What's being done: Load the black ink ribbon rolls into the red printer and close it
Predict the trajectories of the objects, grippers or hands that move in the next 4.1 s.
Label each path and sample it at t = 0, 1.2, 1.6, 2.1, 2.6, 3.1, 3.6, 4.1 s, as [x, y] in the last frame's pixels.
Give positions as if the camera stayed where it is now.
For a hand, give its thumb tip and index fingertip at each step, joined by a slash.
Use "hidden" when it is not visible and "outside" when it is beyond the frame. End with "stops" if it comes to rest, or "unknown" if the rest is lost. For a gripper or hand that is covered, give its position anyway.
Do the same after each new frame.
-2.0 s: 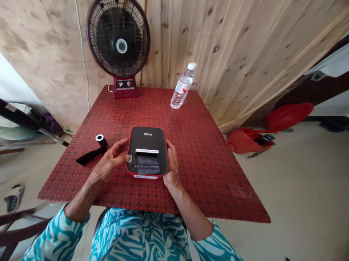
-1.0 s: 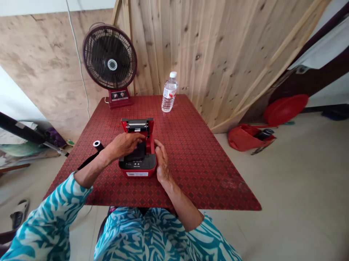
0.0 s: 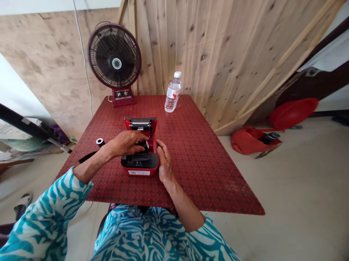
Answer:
black ink ribbon roll: [142, 146] [88, 146] stops
black ink ribbon roll: [101, 144] [101, 144] [95, 140] [139, 146] stops
left hand: [142, 148]/[149, 141] [99, 146]/[102, 140] [96, 142]/[97, 136] [142, 149]/[144, 143] [144, 149]/[145, 148] [138, 169]/[141, 155] [137, 164]/[142, 163] [133, 173]/[140, 170]
right hand: [159, 147]/[155, 141] [158, 147]/[156, 142] [158, 147]/[156, 142] [157, 147]/[155, 141] [157, 147]/[155, 141] [158, 147]/[156, 141] [158, 146]/[155, 141] [162, 141]/[161, 136]

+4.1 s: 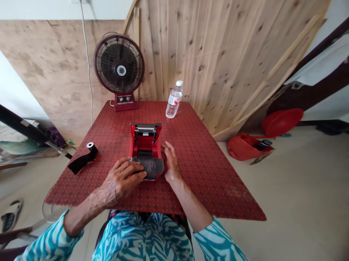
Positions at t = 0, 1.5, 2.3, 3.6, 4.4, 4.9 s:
left hand: [140, 177]/[147, 175] [136, 171]/[137, 155] [129, 153]/[127, 142] [131, 159]/[132, 147] stops
right hand: [166, 146]/[164, 141] [160, 147]/[158, 139] [163, 149]/[159, 144] stops

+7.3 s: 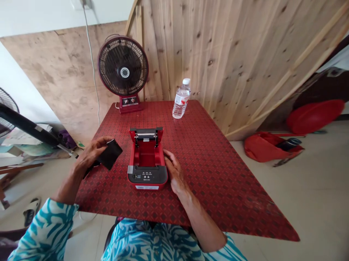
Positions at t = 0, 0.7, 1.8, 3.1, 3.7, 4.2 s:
black ink ribbon roll: [96, 155] [96, 155] [96, 154] [122, 180] [118, 175] [121, 177]
left hand: [112, 149]/[115, 144] [102, 152]/[101, 143] [100, 154]/[103, 150] [128, 183]/[128, 173] [121, 177]/[120, 164] [122, 179]/[125, 168]

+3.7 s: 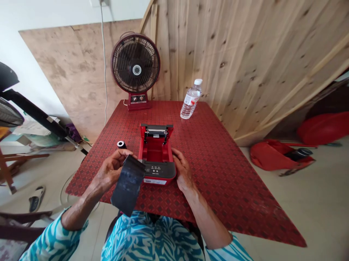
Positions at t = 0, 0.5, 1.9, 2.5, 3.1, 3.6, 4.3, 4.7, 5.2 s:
black ink ribbon roll: [134, 164] [137, 167] [152, 176] [144, 170] [162, 179] [148, 189] [158, 150] [154, 145] [155, 152]
left hand: [133, 167]/[131, 156] [135, 169]/[136, 160] [148, 184]/[148, 170] [137, 177]/[139, 164] [153, 197]/[152, 182] [141, 190]/[153, 179] [147, 147]/[158, 145] [140, 148]/[146, 149] [146, 148]/[152, 150]
right hand: [172, 155]/[169, 149] [175, 156]/[171, 151] [169, 176]/[157, 176] [157, 202]/[151, 213] [167, 185]/[158, 173] [157, 188]/[147, 181] [188, 158]/[183, 156] [188, 161]/[183, 159] [186, 161]/[180, 160]

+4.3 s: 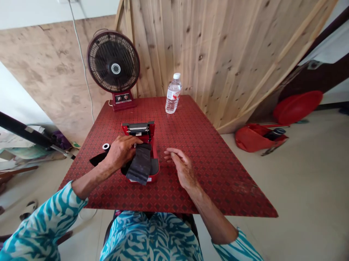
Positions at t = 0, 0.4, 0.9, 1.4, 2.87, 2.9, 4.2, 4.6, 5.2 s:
left hand: [131, 147]/[142, 144] [126, 149]/[132, 149] [132, 148]/[138, 149] [138, 148]/[138, 145] [134, 190]/[141, 185] [134, 190]/[141, 186] [124, 162]/[124, 153] [124, 163]/[126, 153] [123, 160]/[124, 155]
right hand: [171, 153]/[167, 151] [172, 156]/[167, 154] [170, 156]/[165, 155] [168, 157]/[164, 156] [153, 149]/[148, 144] [152, 150]/[148, 145] [168, 149]/[163, 144] [163, 153]/[158, 150] [162, 154]/[157, 149]

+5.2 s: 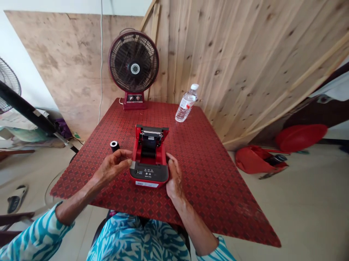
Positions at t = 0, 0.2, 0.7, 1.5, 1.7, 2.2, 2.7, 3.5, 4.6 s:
black ink ribbon roll: [149, 147] [149, 147] [151, 152] [112, 129] [114, 130] stops
black ink ribbon roll: [115, 146] [115, 146] [115, 146] [115, 146] [115, 146] [115, 147] [116, 147] [156, 153] [138, 139]
left hand: [133, 161]/[133, 155] [146, 160]/[150, 161] [147, 156]/[154, 152] [115, 128]/[111, 123] [117, 131]/[115, 126] [112, 149]/[112, 143] [116, 150]/[116, 140] [147, 152]/[147, 145] [126, 135]/[128, 126]

